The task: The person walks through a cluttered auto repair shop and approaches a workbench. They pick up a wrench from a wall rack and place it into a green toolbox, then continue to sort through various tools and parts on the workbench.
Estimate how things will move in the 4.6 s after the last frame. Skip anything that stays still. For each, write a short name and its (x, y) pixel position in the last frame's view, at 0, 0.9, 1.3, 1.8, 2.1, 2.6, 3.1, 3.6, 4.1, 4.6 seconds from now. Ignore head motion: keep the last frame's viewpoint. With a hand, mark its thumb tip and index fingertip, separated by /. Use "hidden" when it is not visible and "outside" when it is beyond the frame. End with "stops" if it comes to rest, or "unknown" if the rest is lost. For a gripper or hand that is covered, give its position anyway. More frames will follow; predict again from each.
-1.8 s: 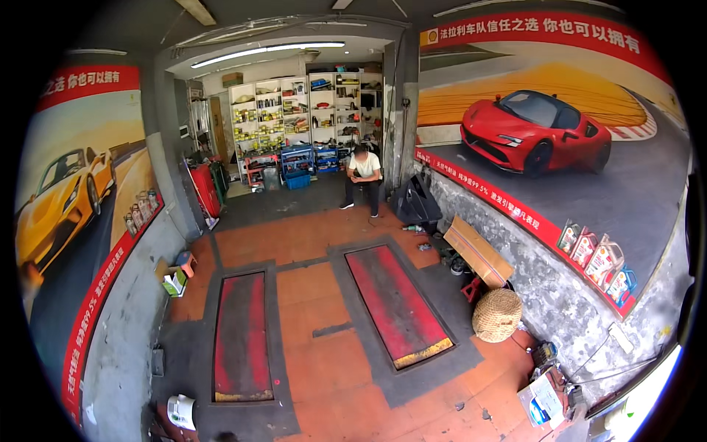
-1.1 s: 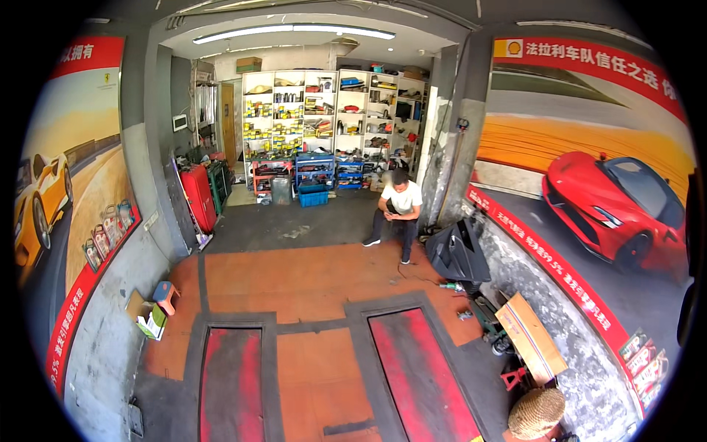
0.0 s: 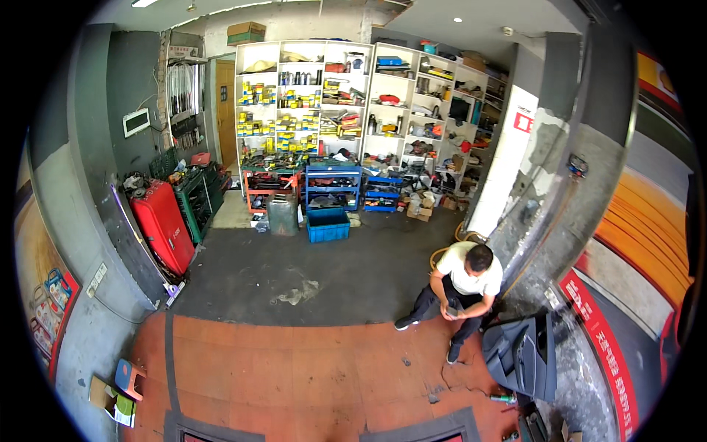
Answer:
left hand: outside (313, 242)/(309, 243) (301, 195)/(297, 197) (271, 175)/(266, 178) (252, 178)/(250, 181) (223, 176)/(224, 178) (195, 164)/(194, 167) (181, 191)/(182, 193) (181, 190)/(183, 191) (192, 182)/(194, 182)
right hand: outside (346, 232)/(344, 233) (327, 200)/(330, 201) (290, 172)/(290, 173) (266, 167)/(267, 169) (236, 163)/(238, 164) (207, 159)/(207, 160) (192, 160)/(193, 161) (189, 164)/(187, 164) (188, 167)/(184, 166)

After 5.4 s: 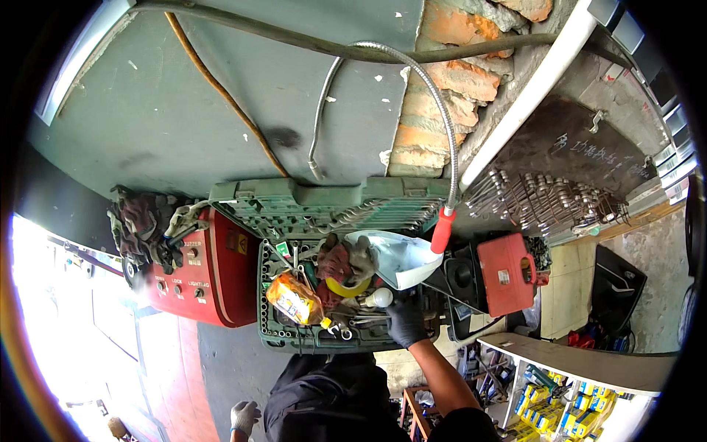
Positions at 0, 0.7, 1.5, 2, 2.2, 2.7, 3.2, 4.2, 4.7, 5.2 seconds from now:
orange plastic bottle: (295, 299) (295, 299) (295, 299) (289, 294) (334, 282) (368, 320) (364, 325) stops
left hand: (253, 403)/(255, 406) (249, 400)/(251, 402) (258, 375)/(256, 371) (259, 412)/(261, 416) (262, 415)/(265, 418) (252, 398)/(254, 400) (251, 399)/(253, 401) stops
right hand: (390, 318)/(390, 306) (392, 321)/(398, 320) (271, 349)/(277, 329) (301, 316)/(308, 275) (339, 310)/(358, 267) (388, 339)/(396, 303) (319, 331)/(312, 312) (324, 317)/(329, 304) (327, 291)/(335, 260) (327, 280)/(332, 258)

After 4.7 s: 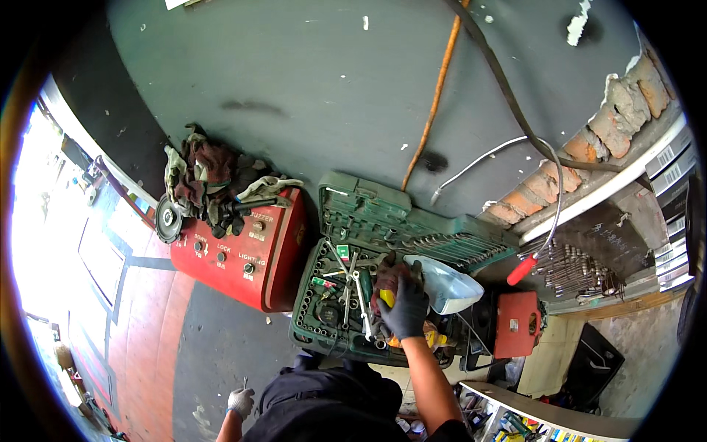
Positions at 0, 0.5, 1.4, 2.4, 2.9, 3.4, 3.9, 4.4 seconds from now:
bundle of dirty rags with yellow tape roll: (390, 283) (395, 279) (343, 287) stops
pale blue plastic scoop: (449, 286) (449, 286) (443, 284) (497, 320) stops
silver combination wrench: (245, 385) hidden hidden (242, 366) (239, 373) (239, 375) (246, 369) (245, 375)
left hand: (252, 392)/(253, 393) (253, 391)/(253, 393) (251, 398)/(250, 393) (246, 373)/(248, 375) (247, 378)/(250, 381) (246, 381)/(249, 386) (253, 377)/(254, 384) (251, 382)/(254, 387)
right hand: (383, 300)/(400, 274) (387, 290)/(399, 272) (450, 311)/(453, 301) (469, 303)/(479, 292) (450, 241)/(447, 237) (456, 234)/(455, 236) (455, 233)/(453, 233) (460, 247)/(459, 250)

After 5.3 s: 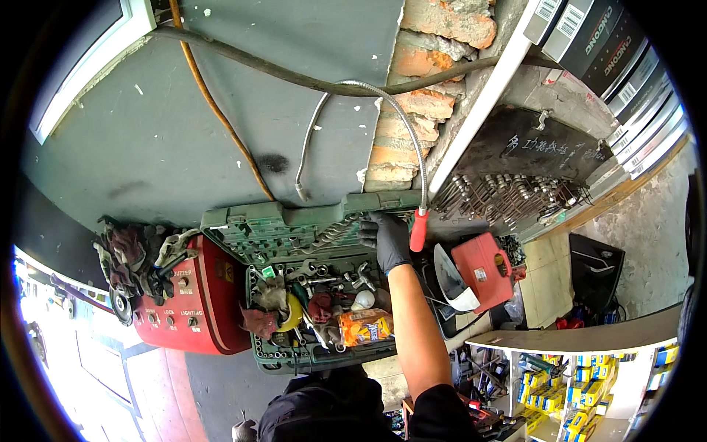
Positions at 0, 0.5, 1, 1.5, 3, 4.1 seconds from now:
silver combination wrench: (243, 417) (245, 414) (239, 414) (243, 414) (242, 422) (273, 344)
silver combination wrench: hidden hidden hidden hidden (337, 235) (305, 326)
left hand: (253, 420)/(256, 426) (253, 419)/(257, 425) (248, 417)/(250, 428) (251, 417)/(255, 425) (253, 431)/(254, 424) (275, 346)/(285, 336)
right hand: (374, 213)/(366, 216) (387, 213)/(384, 216) (386, 214)/(383, 214) (391, 215)/(387, 216) (354, 220)/(350, 218) (305, 361)/(309, 361)

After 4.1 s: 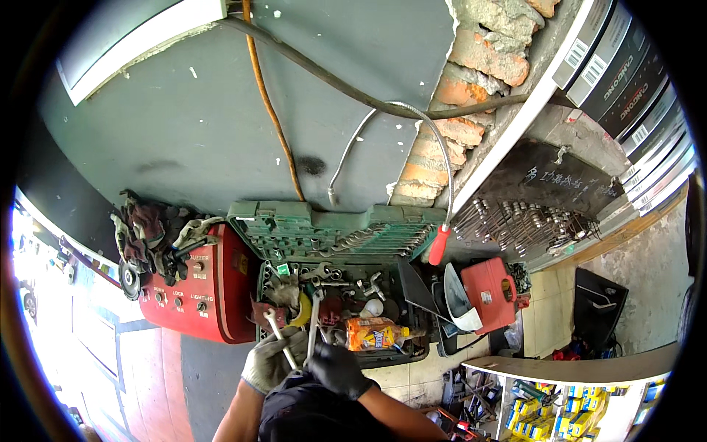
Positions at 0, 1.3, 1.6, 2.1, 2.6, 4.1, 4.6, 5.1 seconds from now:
silver combination wrench: (281, 338) (260, 356) (270, 355) (277, 337) hidden (271, 321) (297, 328) (296, 328)
silver combination wrench: (314, 325) (273, 364) (284, 364) (287, 349) (303, 305) (283, 327) (307, 328) (304, 327)
silver combination wrench: hidden hidden hidden (400, 240) (347, 303) (371, 285) (318, 327) (313, 328)
left hand: (283, 341)/(293, 332) (276, 374)/(281, 350) (285, 376)/(291, 348) (287, 355)/(294, 333) (312, 313)/(316, 313) (286, 336)/(287, 314) (310, 339)/(313, 315) (309, 340)/(312, 320)
right hand: (310, 358)/(313, 358) (371, 225)/(368, 227) (372, 239)/(370, 242) (385, 244)/(378, 237) (330, 334)/(332, 331) (355, 308)/(351, 307) (323, 366)/(318, 360) (320, 370)/(319, 361)

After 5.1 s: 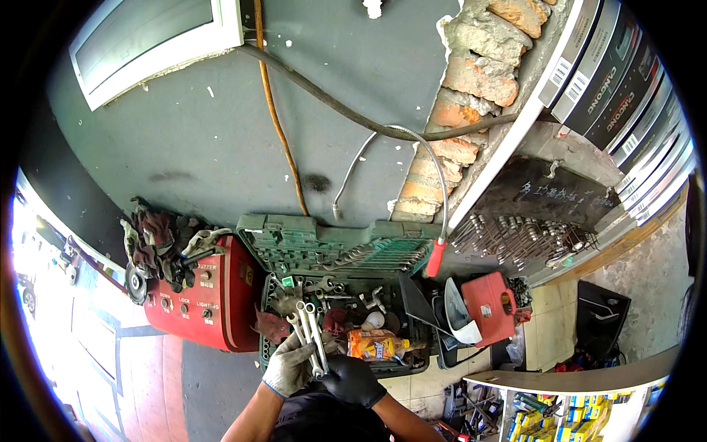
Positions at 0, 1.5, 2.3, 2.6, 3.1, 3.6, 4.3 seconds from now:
left hand: (312, 346)/(317, 328) (336, 372)/(343, 371) (336, 372)/(343, 370) (333, 370)/(332, 373) (320, 371)/(328, 377) (325, 373)/(333, 378) (326, 370)/(332, 377)
right hand: (322, 377)/(322, 369) (321, 361)/(324, 352) (326, 358)/(330, 358) (386, 325)/(390, 316) (480, 236)/(491, 230) (479, 244)/(477, 245) (478, 249)/(475, 246)

